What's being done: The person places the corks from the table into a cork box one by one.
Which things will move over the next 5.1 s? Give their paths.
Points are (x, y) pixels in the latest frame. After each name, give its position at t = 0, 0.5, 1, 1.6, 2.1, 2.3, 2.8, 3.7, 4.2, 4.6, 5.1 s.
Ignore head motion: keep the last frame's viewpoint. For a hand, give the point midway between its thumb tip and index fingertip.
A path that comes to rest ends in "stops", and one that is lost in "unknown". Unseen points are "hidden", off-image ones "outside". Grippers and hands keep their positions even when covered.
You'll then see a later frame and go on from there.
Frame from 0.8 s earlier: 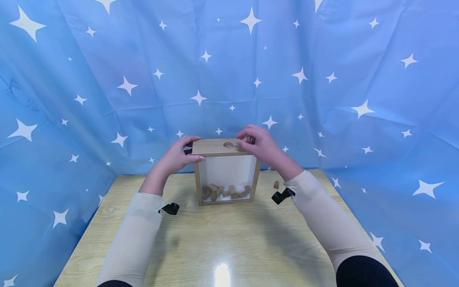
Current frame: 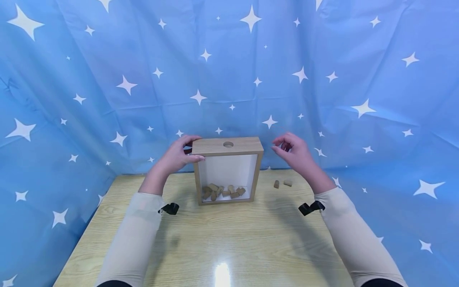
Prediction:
pale cork: (288, 183) (288, 183) (288, 183) (288, 183) (288, 182) (288, 182) (288, 183) (289, 183) (288, 180) (282, 173) (278, 167)
right hand: (278, 146) (287, 158) (292, 170) (293, 180) (293, 181) (293, 181) (292, 183) (291, 183) (289, 181) (284, 174) (280, 167)

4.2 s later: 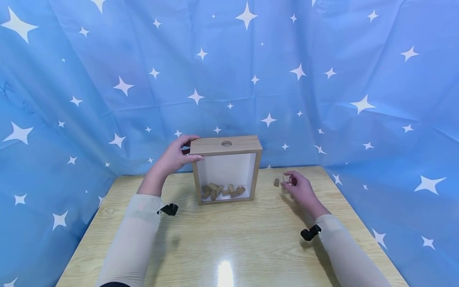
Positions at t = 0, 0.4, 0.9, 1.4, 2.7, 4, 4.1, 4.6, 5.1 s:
pale cork: (287, 179) (281, 172) (277, 165) (275, 159) (254, 141) (229, 141) (228, 142) stops
right hand: (289, 179) (283, 172) (279, 165) (277, 159) (265, 141) (238, 139) (236, 139) (234, 140) (233, 142)

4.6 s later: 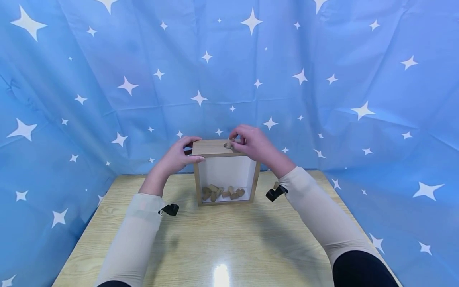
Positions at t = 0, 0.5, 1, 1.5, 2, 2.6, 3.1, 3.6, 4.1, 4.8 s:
right hand: (236, 142) (236, 144) (237, 143) (253, 143) (277, 146) (284, 158) (284, 169) (282, 179) (281, 183) (280, 184)

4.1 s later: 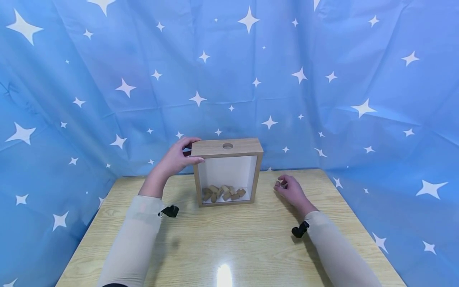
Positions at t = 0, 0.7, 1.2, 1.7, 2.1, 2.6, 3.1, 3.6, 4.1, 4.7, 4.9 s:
tan cork: (278, 185) (278, 185) (279, 184) (280, 184) (279, 183) (279, 180) (276, 178) (276, 173) (275, 161) (272, 144) (270, 139)
right hand: (282, 183) (281, 184) (281, 185) (282, 185) (282, 183) (282, 179) (281, 178) (280, 174) (281, 163) (279, 146) (275, 141)

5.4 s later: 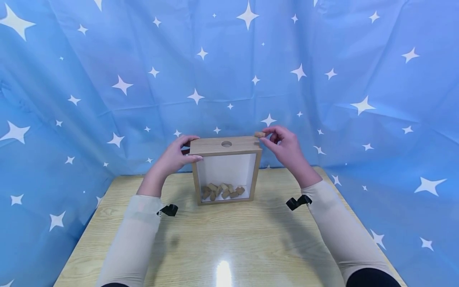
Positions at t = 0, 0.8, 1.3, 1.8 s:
tan cork: (260, 135) (237, 136) (230, 140) (227, 143)
right hand: (266, 136) (245, 136) (237, 138) (233, 140)

